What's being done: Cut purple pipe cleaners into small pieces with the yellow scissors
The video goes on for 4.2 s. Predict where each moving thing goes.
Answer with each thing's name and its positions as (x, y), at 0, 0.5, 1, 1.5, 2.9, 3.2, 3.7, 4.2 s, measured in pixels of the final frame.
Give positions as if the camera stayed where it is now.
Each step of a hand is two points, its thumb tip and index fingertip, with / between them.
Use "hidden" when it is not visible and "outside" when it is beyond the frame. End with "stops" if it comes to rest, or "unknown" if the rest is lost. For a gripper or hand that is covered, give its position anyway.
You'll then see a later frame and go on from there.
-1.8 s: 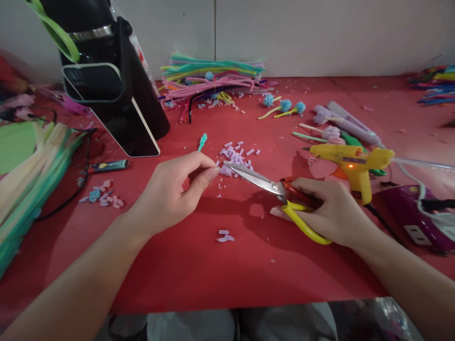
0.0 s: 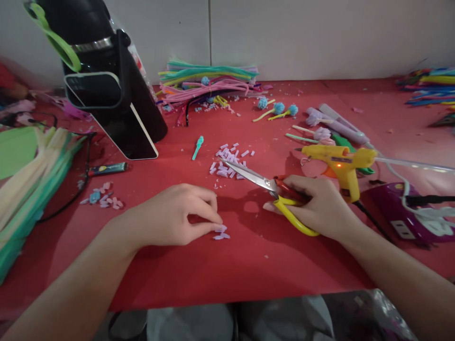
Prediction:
yellow and red handled scissors: (272, 187) (281, 179) (277, 182) (272, 185) (275, 191) stops
left hand: (220, 225)/(226, 234) (219, 189)/(212, 194) (219, 171)/(219, 172) (216, 167)/(219, 169) (208, 160)/(206, 178) (209, 164)/(207, 177) (211, 166)/(209, 177) (212, 167)/(208, 181)
right hand: (263, 206)/(287, 202) (266, 198)/(294, 197) (269, 202)/(293, 199) (267, 202)/(290, 200) (264, 212)/(292, 207) (263, 211)/(292, 206) (265, 209)/(289, 207) (264, 210)/(296, 207)

